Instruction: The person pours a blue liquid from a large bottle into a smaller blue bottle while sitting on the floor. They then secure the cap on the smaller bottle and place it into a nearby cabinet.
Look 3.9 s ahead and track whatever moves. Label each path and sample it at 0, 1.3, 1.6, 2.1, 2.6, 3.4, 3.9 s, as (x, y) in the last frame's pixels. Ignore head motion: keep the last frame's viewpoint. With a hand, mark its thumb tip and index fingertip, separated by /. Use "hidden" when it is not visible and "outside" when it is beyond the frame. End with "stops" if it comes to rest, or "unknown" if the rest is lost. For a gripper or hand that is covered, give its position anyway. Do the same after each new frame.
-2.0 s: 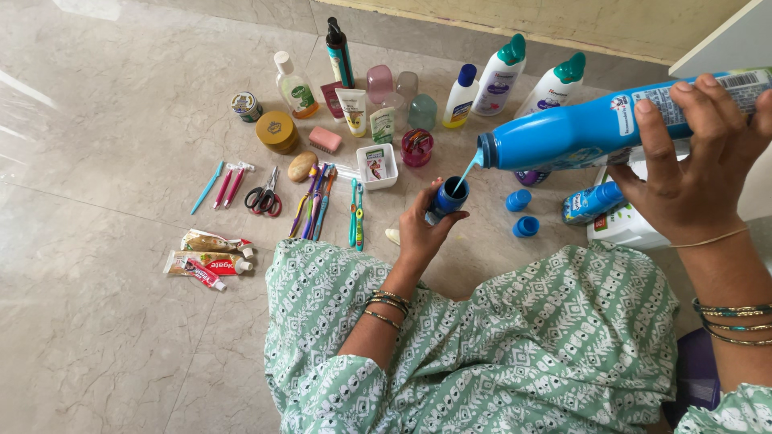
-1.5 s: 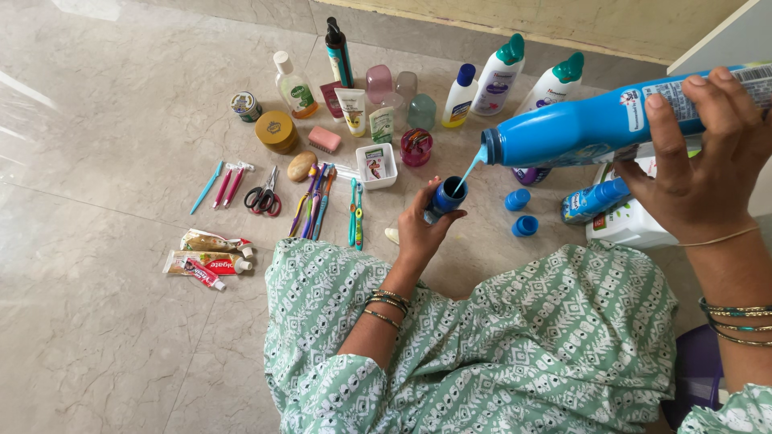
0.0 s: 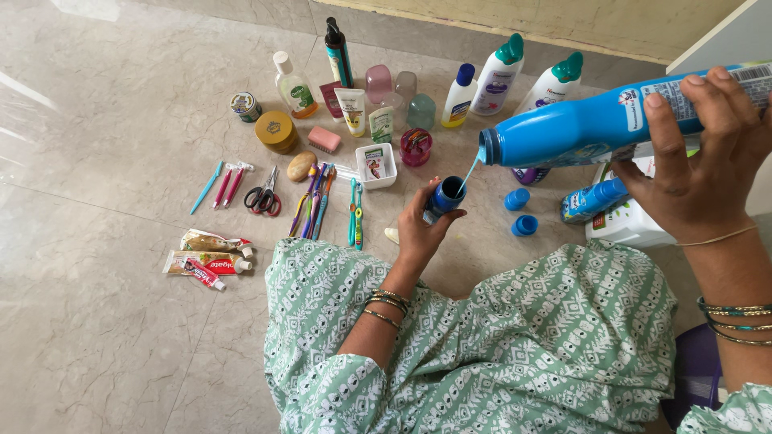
large blue fabric conditioner bottle: (635, 117) (642, 111) (640, 109) (646, 106) stops
right hand: (634, 156)/(649, 110) (643, 147)/(658, 100) (638, 145)/(659, 97) (651, 148)/(667, 93) (657, 142)/(672, 92) stops

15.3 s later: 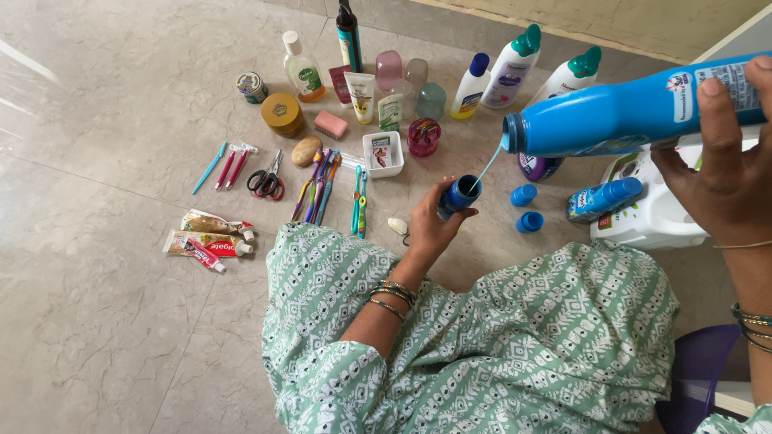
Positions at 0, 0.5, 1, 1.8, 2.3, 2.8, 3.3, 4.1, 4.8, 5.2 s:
large blue fabric conditioner bottle: (671, 107) (665, 110) (665, 112) (665, 110) (662, 111) (659, 115) (653, 116) (663, 107) (656, 106) (651, 113)
right hand: (681, 148)/(700, 106) (679, 147)/(695, 105) (681, 148)/(695, 108) (679, 147)/(695, 105) (679, 147)/(692, 107) (672, 149)/(685, 106) (670, 149)/(680, 106) (678, 142)/(694, 102) (662, 141)/(693, 103) (657, 146)/(684, 107)

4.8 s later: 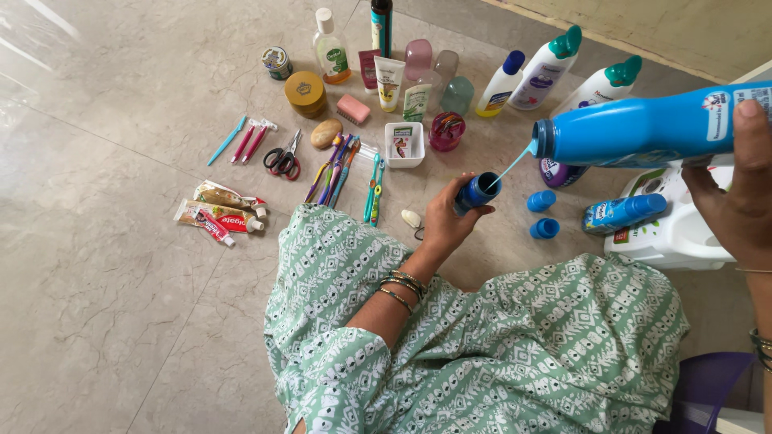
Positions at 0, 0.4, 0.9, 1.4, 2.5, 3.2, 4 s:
large blue fabric conditioner bottle: (700, 124) (693, 131) (691, 133) (691, 134) (673, 139) (665, 141) (651, 148)
right hand: (699, 160)/(743, 124) (692, 165)/(732, 127) (690, 169)/(735, 132) (692, 170)/(730, 131) (688, 172)/(701, 137) (679, 174)/(692, 139) (671, 178)/(670, 146)

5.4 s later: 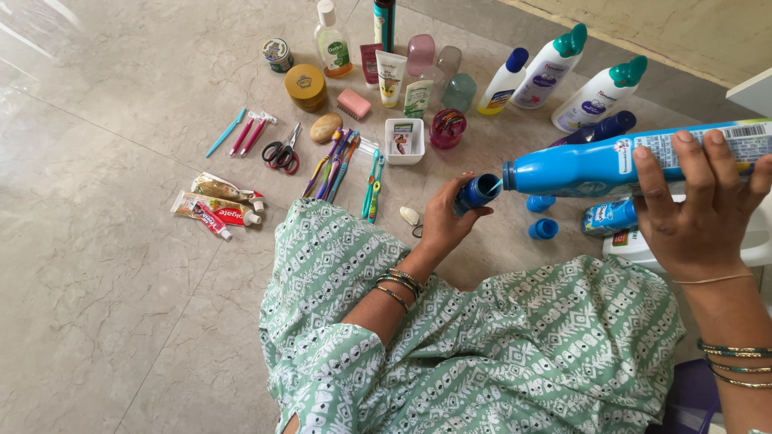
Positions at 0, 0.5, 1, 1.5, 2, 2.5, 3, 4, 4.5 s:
large blue fabric conditioner bottle: (637, 162) (624, 159) (627, 157) (653, 141) (660, 127) (668, 115) (662, 105) (557, 104) (548, 113)
right hand: (649, 189)/(638, 159) (631, 175)/(615, 155) (636, 177)/(618, 155) (682, 170)/(661, 143) (701, 149)/(670, 127) (712, 133)/(686, 117) (717, 121)/(679, 108) (548, 152)/(500, 148) (538, 155)/(490, 147)

